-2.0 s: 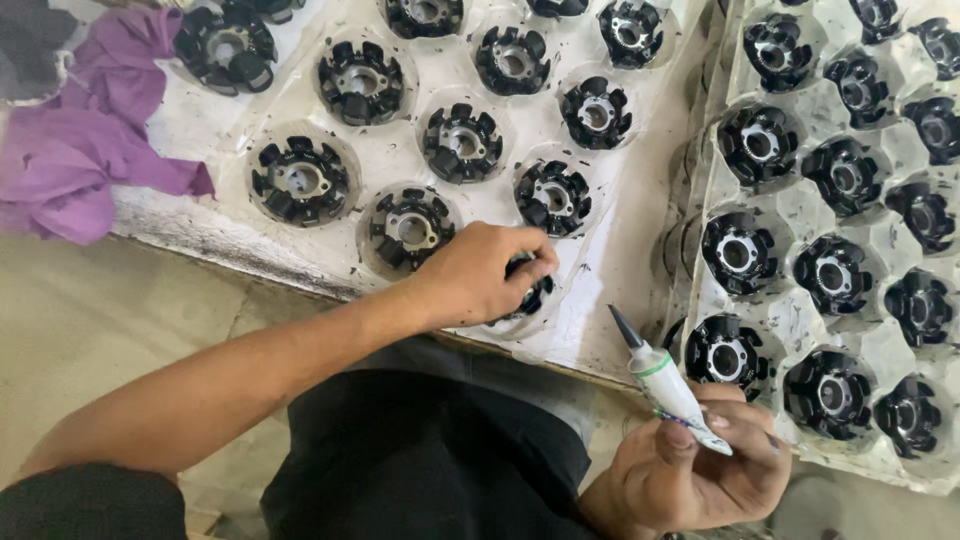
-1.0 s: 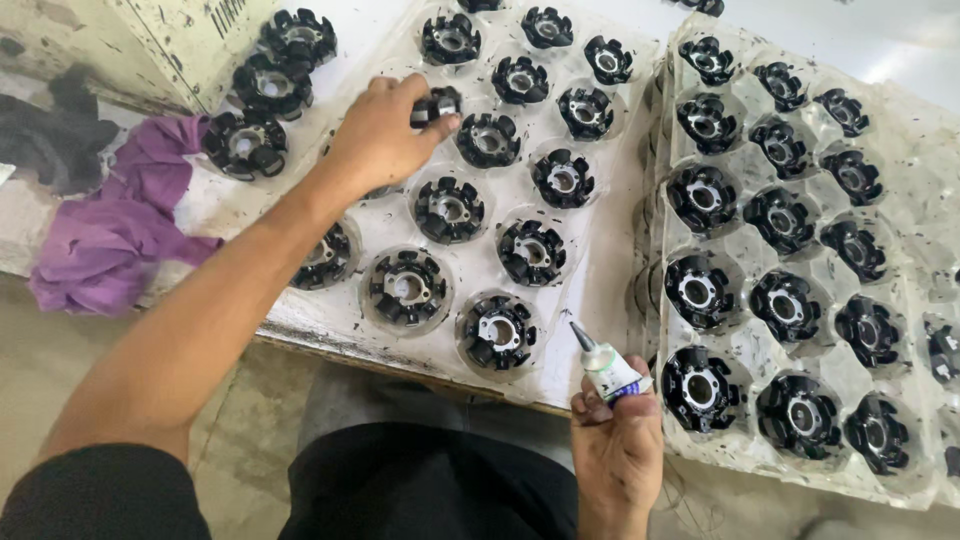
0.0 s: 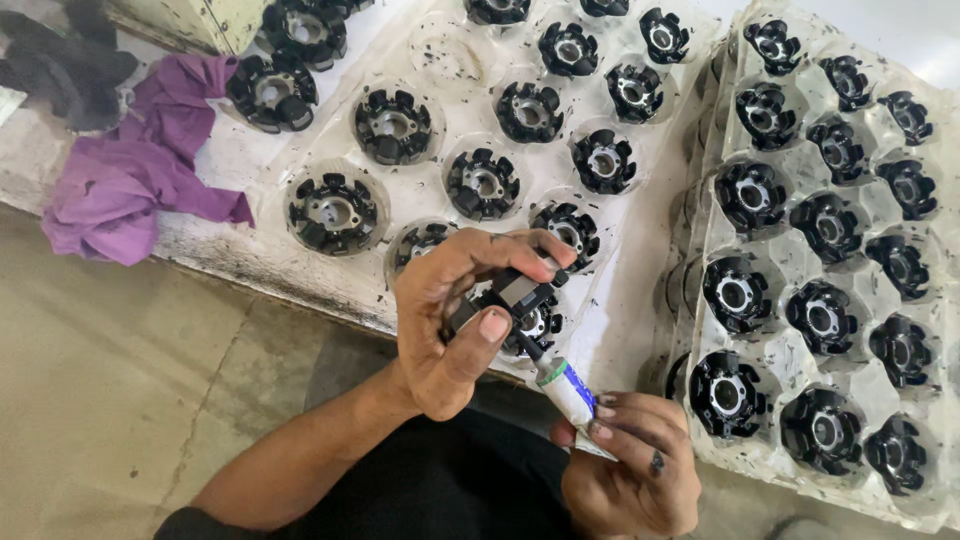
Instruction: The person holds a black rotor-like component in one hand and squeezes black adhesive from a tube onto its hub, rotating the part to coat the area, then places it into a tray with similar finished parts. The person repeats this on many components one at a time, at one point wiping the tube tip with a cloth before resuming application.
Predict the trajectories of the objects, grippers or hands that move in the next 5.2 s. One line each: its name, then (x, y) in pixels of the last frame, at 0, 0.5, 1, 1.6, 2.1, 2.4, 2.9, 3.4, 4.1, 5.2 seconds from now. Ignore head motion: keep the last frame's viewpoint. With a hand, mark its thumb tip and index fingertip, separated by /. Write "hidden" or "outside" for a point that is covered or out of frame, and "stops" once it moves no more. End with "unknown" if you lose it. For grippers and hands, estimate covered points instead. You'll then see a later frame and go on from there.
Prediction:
white adhesive tube with black nozzle: (569, 393) (576, 394) (574, 389) (577, 374) (580, 365) (590, 378) (598, 377) (601, 357) (578, 369) (600, 355)
black rotor with metal hub: (507, 301) (524, 296) (498, 279) (485, 278) (488, 268) (447, 71) (463, 12) stops
black rotor with metal hub: (497, 4) (497, 4) (497, 4) hidden hidden hidden outside outside (582, 202) (539, 226)
left hand: (500, 314)/(528, 277) (511, 306)/(545, 272) (459, 265)/(506, 234) (441, 249)/(490, 237) (444, 234)/(495, 227) (422, 24)/(439, 43) outside outside/(502, 7) (526, 253)/(558, 222) (465, 216)/(516, 198)
right hand: (567, 407)/(603, 431) (592, 421)/(611, 428) (589, 415)/(609, 423) (580, 389)/(608, 401) (585, 385)/(617, 398) (591, 397)/(631, 415) (600, 400)/(634, 409) (596, 375)/(635, 383) (579, 390)/(618, 402) (596, 367)/(638, 385)

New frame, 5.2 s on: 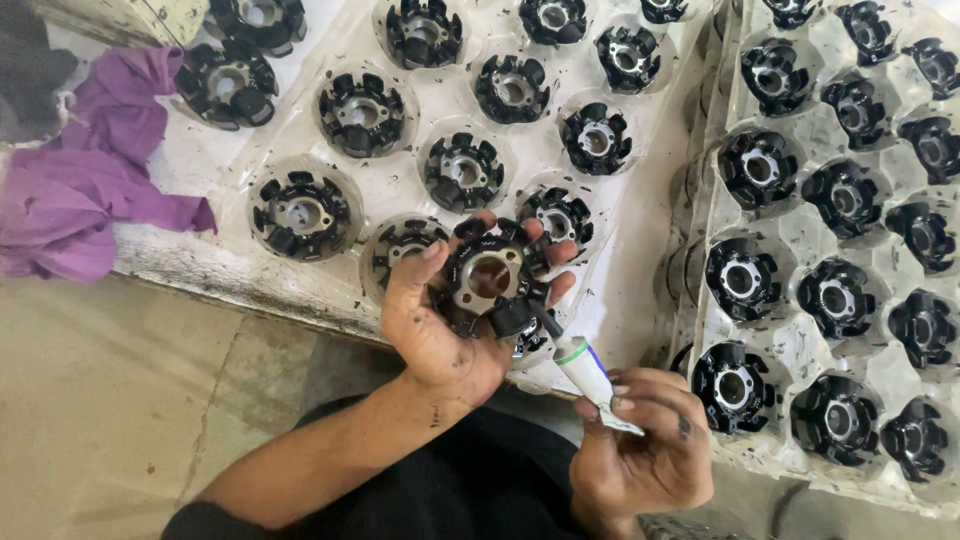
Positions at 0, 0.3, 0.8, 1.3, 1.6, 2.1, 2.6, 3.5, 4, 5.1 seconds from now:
white adhesive tube with black nozzle: (585, 372) (576, 366) (573, 357) (582, 362) (567, 371) (573, 365) (593, 363) (575, 391) (580, 387) (589, 374)
black rotor with metal hub: (489, 276) (495, 274) (502, 252) outside outside outside stops
black rotor with metal hub: (552, 17) (552, 17) (552, 17) (552, 17) (552, 17) (552, 17) (549, 52) (526, 295) (525, 286) (505, 287)
left hand: (433, 243)/(488, 219) (443, 244)/(495, 231) (443, 230)/(501, 226) outside outside (523, 18)/(528, 10) (529, 34)/(527, 50) (519, 316)/(547, 267) (514, 278)/(546, 253) (457, 257)/(504, 244)
right hand: (582, 383)/(623, 404) (595, 387)/(613, 398) (587, 374)/(610, 385) (578, 381)/(621, 393) (566, 392)/(604, 400) (576, 388)/(613, 377) (592, 388)/(630, 391) (596, 408)/(615, 421) (597, 400)/(619, 415) (594, 388)/(623, 404)

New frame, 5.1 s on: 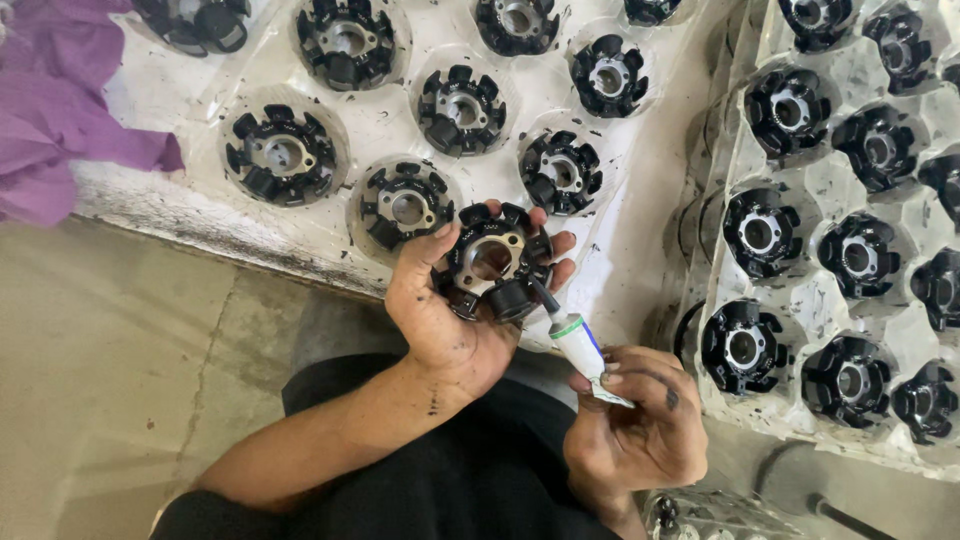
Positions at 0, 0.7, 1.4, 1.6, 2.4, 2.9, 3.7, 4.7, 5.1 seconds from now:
white adhesive tube with black nozzle: (579, 348) (605, 361) (567, 366) (568, 373) (604, 333) (589, 326) (561, 358) (640, 372) (576, 397)
black rotor with metal hub: (492, 260) (509, 204) outside outside outside stops
black rotor with metal hub: (518, 18) (518, 18) (518, 18) (518, 18) (531, 62) (464, 212) (485, 267) (490, 268) (514, 306)
left hand: (443, 226)/(494, 211) (457, 147)/(524, 151) outside outside (541, 79)/(507, 97) (415, 177)/(470, 144) (444, 231)/(493, 217) (475, 285)/(501, 218) (518, 341)/(543, 256)
right hand: (584, 363)/(613, 380) (602, 372)/(637, 390) (562, 379)/(596, 399) (575, 392)/(607, 398) (599, 368)/(636, 376) (586, 352)/(632, 370) (571, 373)/(598, 396) (635, 401)/(677, 406) (578, 418)/(608, 435)

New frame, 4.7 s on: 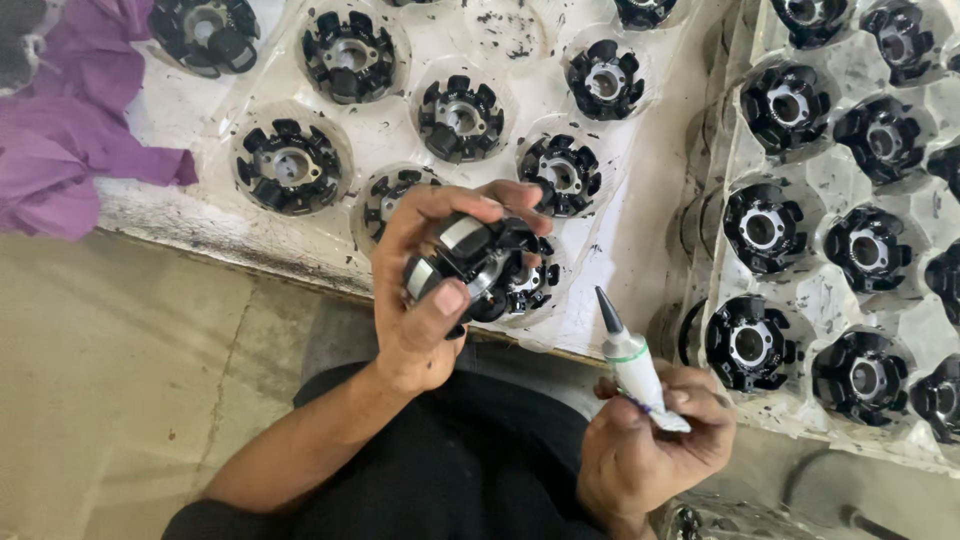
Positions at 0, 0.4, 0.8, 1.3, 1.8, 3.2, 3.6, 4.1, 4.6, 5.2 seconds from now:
white adhesive tube with black nozzle: (634, 370) (571, 397) (568, 394) (572, 393) (579, 377) (656, 374) (633, 368) (586, 366) stops
black rotor with metal hub: (468, 266) (494, 301) (500, 304) (501, 285) (490, 240) (514, 17) stops
black rotor with metal hub: (605, 81) (605, 81) (605, 81) (605, 81) (605, 81) (624, 111) (503, 155) (538, 245) (538, 251) (514, 244)
left hand: (458, 283)/(485, 219) (501, 337)/(525, 255) (513, 340)/(535, 263) (508, 318)/(537, 255) (459, 217)/(503, 178) (638, 135)/(589, 109) (464, 171)/(510, 72) (513, 250)/(549, 202) (521, 238)/(548, 210) (489, 223)/(526, 189)
right hand: (630, 400)/(672, 404) (574, 418)/(602, 434) (588, 417)/(603, 424) (595, 414)/(607, 422) (585, 393)/(613, 408) (667, 409)/(699, 401) (629, 390)/(668, 403) (590, 377)/(622, 402) (593, 373)/(618, 391) (596, 378)/(618, 393)

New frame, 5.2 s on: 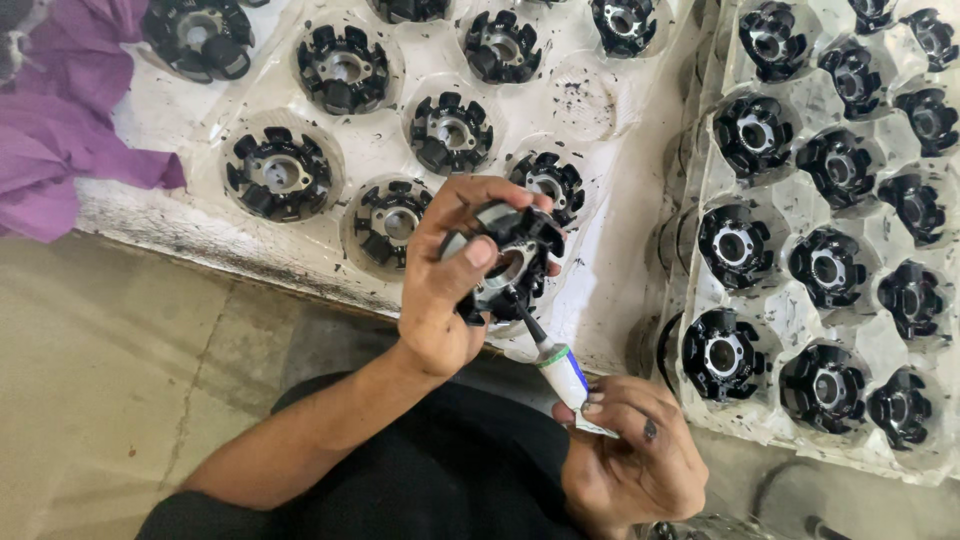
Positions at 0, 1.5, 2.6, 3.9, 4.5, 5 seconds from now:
white adhesive tube with black nozzle: (564, 376) (574, 389) (571, 389) (733, 467) (723, 443) (613, 387)
black rotor with metal hub: (502, 264) (500, 293) (499, 294) (589, 96) stops
black rotor with metal hub: (624, 21) (624, 21) (624, 21) (621, 19) (646, 125) (518, 268)
left hand: (480, 244)/(514, 211) (462, 252)/(511, 253) (464, 259)/(514, 257) (616, 51)/(601, 31) (644, 143)/(604, 141) (465, 236)/(522, 206)
right hand: (577, 393)/(599, 408) (579, 396)/(597, 429) (582, 403)/(599, 416) (745, 487)/(760, 490) (757, 484)/(764, 471) (624, 413)/(676, 440)

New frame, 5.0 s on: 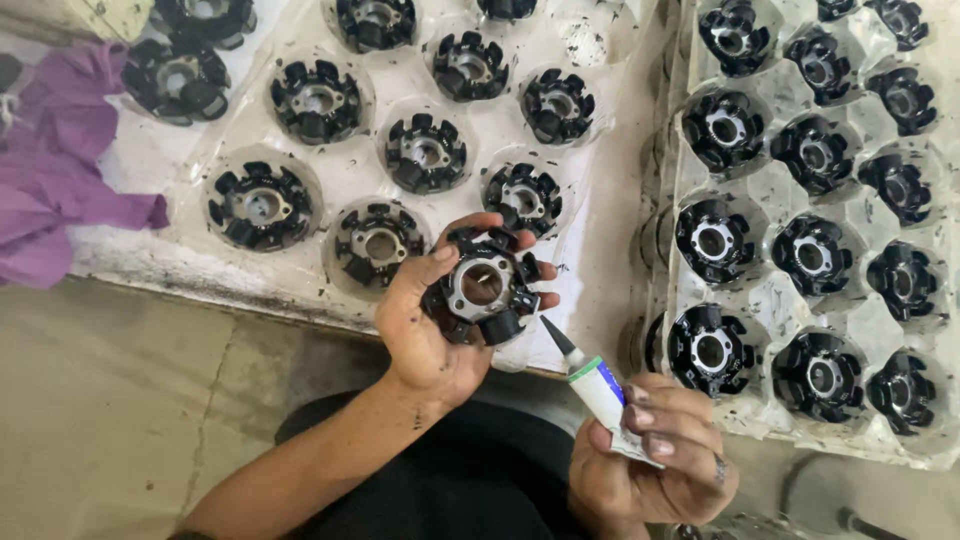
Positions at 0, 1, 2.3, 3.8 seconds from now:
white adhesive tube with black nozzle: (600, 393) (569, 417) (564, 416) (621, 427)
black rotor with metal hub: (482, 285) (483, 315) (474, 333) (541, 56)
left hand: (440, 255)/(496, 220) (448, 276)/(502, 270) (508, 354)/(524, 287) (543, 5)/(560, 24)
right hand: (611, 419)/(666, 442) (560, 438)/(623, 467) (566, 440)/(610, 460) (627, 452)/(669, 482)

